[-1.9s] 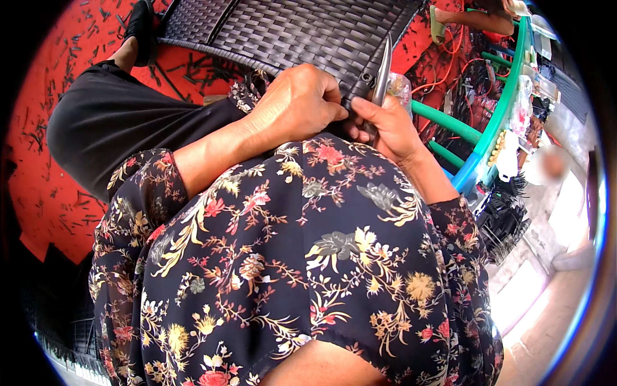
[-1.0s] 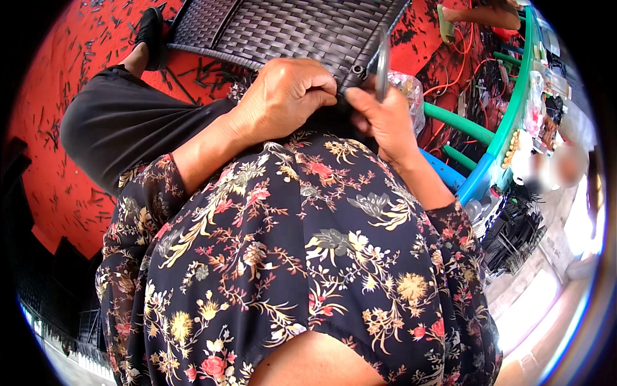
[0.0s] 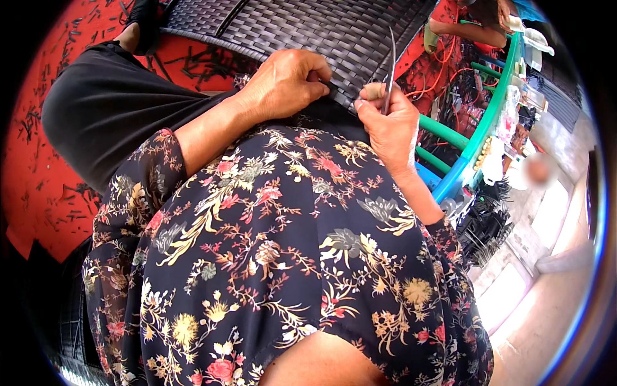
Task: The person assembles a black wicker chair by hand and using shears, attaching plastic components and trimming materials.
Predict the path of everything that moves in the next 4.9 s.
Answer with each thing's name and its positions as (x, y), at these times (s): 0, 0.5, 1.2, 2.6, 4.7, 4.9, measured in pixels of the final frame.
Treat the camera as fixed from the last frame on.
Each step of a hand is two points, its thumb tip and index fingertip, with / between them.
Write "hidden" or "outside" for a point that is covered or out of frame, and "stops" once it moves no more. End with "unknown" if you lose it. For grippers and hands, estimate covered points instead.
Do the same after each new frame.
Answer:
black wicker chair: (304, 27) (308, 19) (315, 19) (318, 31) (305, 22) (305, 24)
metal shears: (389, 82) (387, 87) (420, 101) (393, 97) (364, 88) (372, 92)
left hand: (321, 88)/(322, 78) (328, 80)/(322, 73) (327, 79)/(323, 70) (335, 107)/(344, 87) (318, 100)/(333, 89) (329, 104)/(341, 96)
right hand: (357, 102)/(362, 96) (370, 107)/(378, 100) (379, 107)/(396, 97) (376, 111)/(373, 110) (343, 100)/(346, 100) (349, 104)/(354, 105)

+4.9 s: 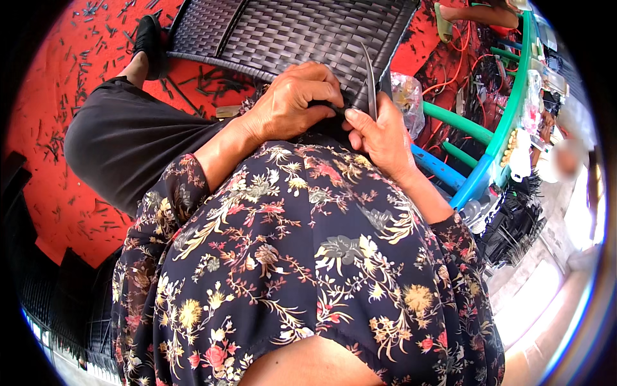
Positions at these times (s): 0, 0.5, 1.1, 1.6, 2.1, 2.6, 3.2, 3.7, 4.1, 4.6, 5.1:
black wicker chair: (291, 34) (291, 32) outside outside outside outside outside outside (218, 10) (204, 33) (244, 43)
metal shears: (372, 94) (373, 90) (372, 91) (352, 87) (347, 27) outside outside outside outside (304, 8) outside
left hand: (328, 112)/(338, 103) (331, 107)/(337, 97) (332, 97)/(306, 76) (318, 85)/(280, 73) (289, 70)/(275, 61) (273, 51)/(265, 30) (210, 36)/(204, 49) (205, 32)/(203, 32) (151, 34)/(149, 42) (178, 44)/(173, 60) (296, 54)/(309, 38)
right hand: (348, 110)/(356, 110) (348, 103)/(353, 103) (361, 94)/(344, 84) (340, 100)/(328, 80) (328, 19)/(320, 21) outside outside outside outside (305, 17)/(309, 11) (307, 3)/(297, 11)

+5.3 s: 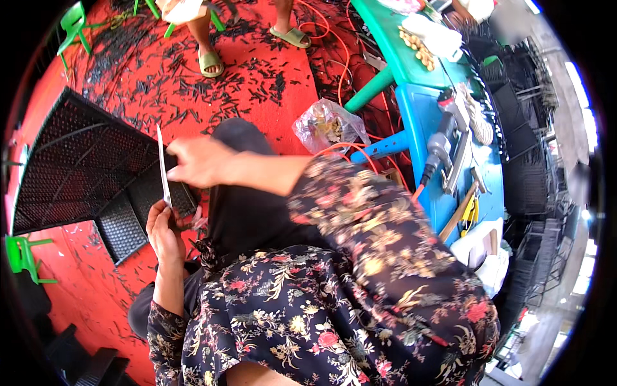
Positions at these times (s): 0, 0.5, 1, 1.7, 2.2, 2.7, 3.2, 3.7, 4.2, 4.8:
metal shears: (165, 183) (138, 226) (159, 234) (219, 262) (229, 248) (224, 217) (219, 220) (217, 220) (221, 219) (224, 229)
gray pneumatic staple gun: (448, 140) (448, 140) (382, 90) (219, 140) (217, 159) stops
left hand: (168, 218)/(172, 209) (146, 235)/(151, 233) (163, 237)/(171, 238) (221, 267)/(229, 269) (241, 246)/(242, 251) (238, 227)/(239, 232) (210, 231)/(215, 234) (211, 232)/(216, 237) stops
right hand: (176, 180)/(180, 159) (409, 109)/(423, 104) (391, 111)/(392, 77) (240, 145)/(221, 132) (246, 175)/(240, 165) (229, 220)/(231, 220) (223, 218)/(220, 215) (220, 216)/(217, 215) (224, 217)/(223, 214) (223, 231)/(225, 225)

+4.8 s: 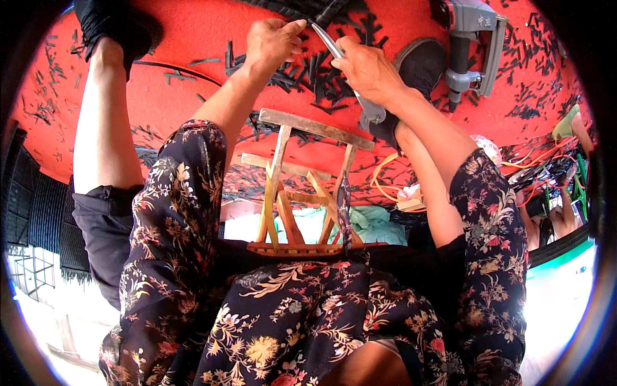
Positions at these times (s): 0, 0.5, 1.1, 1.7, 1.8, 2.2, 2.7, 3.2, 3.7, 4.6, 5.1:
metal shears: (339, 56) (312, 60) (300, 79) (306, 72) (304, 71) (303, 70) (303, 70) (297, 63) (266, 55) (91, 191) (72, 162)
gray pneumatic staple gun: (470, 42) (470, 42) (470, 42) (469, 43) (436, 52) (345, 78) (343, 79) (349, 72) (342, 70) (347, 67) (364, 71)
left hand: (301, 23)/(300, 36) (301, 73)/(324, 87) (285, 69)/(294, 100) (289, 64)/(306, 92) (288, 65)/(305, 93) (281, 64)/(303, 95) (281, 64)/(300, 98) (288, 64)/(295, 91) (263, 57)/(253, 75) (89, 227)/(121, 220) (58, 158)/(95, 171)
right hand: (337, 59)/(347, 54) (307, 64)/(324, 60) (446, 55)/(484, 51) (444, 49)/(470, 39) (425, 73)/(445, 46) (366, 107)/(368, 69) (367, 106)/(366, 69) (368, 100)/(363, 64) (362, 98)/(358, 58) (370, 89)/(364, 52) (381, 79)/(380, 44)

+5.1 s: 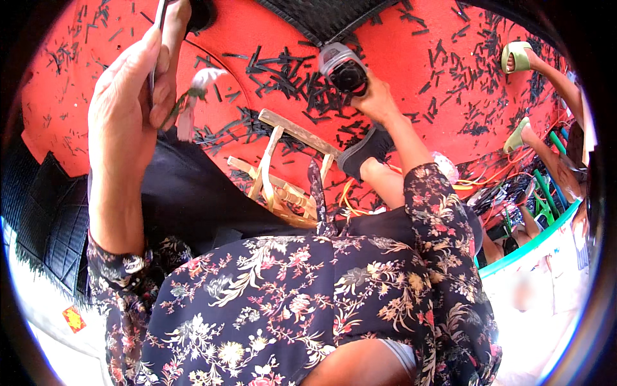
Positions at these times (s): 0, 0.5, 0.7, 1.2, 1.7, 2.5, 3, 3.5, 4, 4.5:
metal shears: (154, 48) (153, 53) (156, 54) (181, 38) (192, 36) (187, 38) (198, 35) (198, 34) outside (292, 22)
gray pneumatic staple gun: (345, 71) (432, 82) (430, 84) (423, 88) (426, 79) stops
left hand: (147, 38)/(165, 66) (144, 39)/(165, 57) (149, 44)/(170, 52) (187, 41)/(196, 36) (197, 52)/(205, 44) (188, 63)/(203, 53) (203, 47)/(217, 38) (204, 44)/(216, 38) outside/(236, 6) (293, 45)/(293, 48)
right hand: (353, 97)/(355, 71) (424, 91)/(437, 75) (419, 96)/(434, 79) (409, 79)/(416, 72) (308, 46)/(325, 56) (317, 40)/(325, 57) (331, 74)/(334, 80) (319, 55)/(325, 61) (342, 74)/(347, 71) (390, 37)/(377, 45)

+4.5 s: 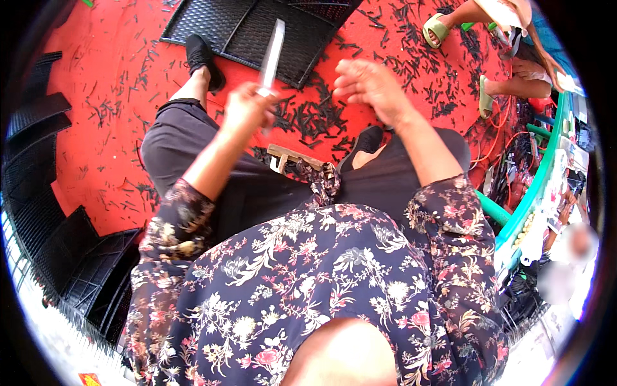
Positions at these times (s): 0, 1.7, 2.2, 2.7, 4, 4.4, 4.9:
black wicker chair: (265, 24) hidden outside outside (141, 19) (133, 19) (121, 28)
metal shears: (269, 75) (312, 44) (322, 15) hidden (356, 51) (327, 52) (317, 52)
right hand: (341, 66)/(336, 75) (291, 52)/(304, 52) (292, 27)/(300, 25) unknown

